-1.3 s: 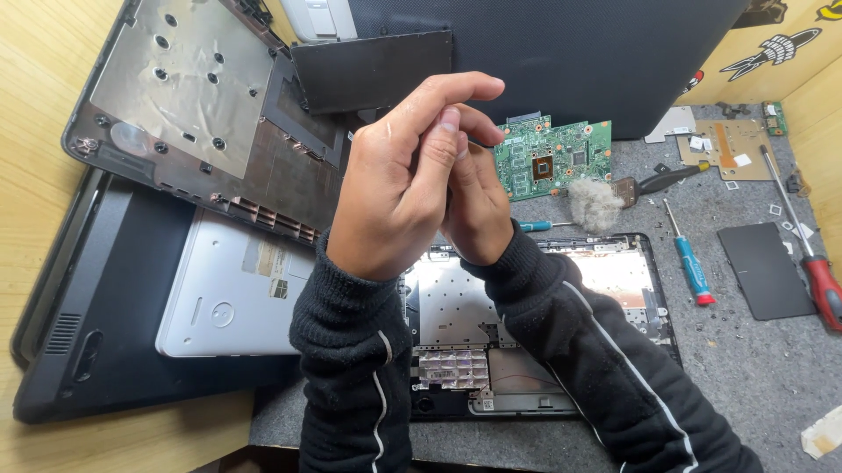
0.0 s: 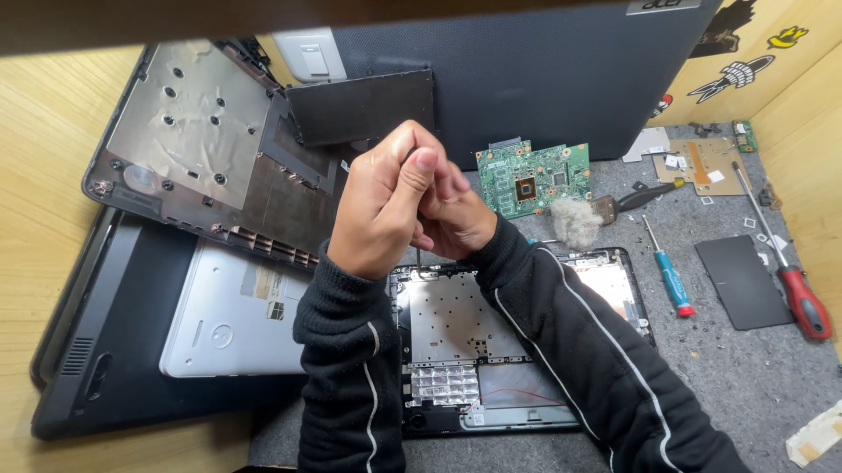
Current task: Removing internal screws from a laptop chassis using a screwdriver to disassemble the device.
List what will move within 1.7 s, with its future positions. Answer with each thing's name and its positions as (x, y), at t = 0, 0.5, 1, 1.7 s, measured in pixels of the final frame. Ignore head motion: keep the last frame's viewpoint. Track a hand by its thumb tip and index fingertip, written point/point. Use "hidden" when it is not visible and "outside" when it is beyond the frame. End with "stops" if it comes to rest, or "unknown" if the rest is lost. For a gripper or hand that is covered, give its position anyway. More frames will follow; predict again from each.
black-handled screwdriver: (420, 226) (380, 209) (397, 224) (437, 243)
left hand: (431, 145)/(443, 182) (361, 151)/(392, 174) (405, 185)/(406, 176) (417, 223)/(454, 186)
right hand: (422, 197)/(401, 185) (406, 260)/(398, 243) (437, 281)/(426, 264) (454, 292)/(452, 268)

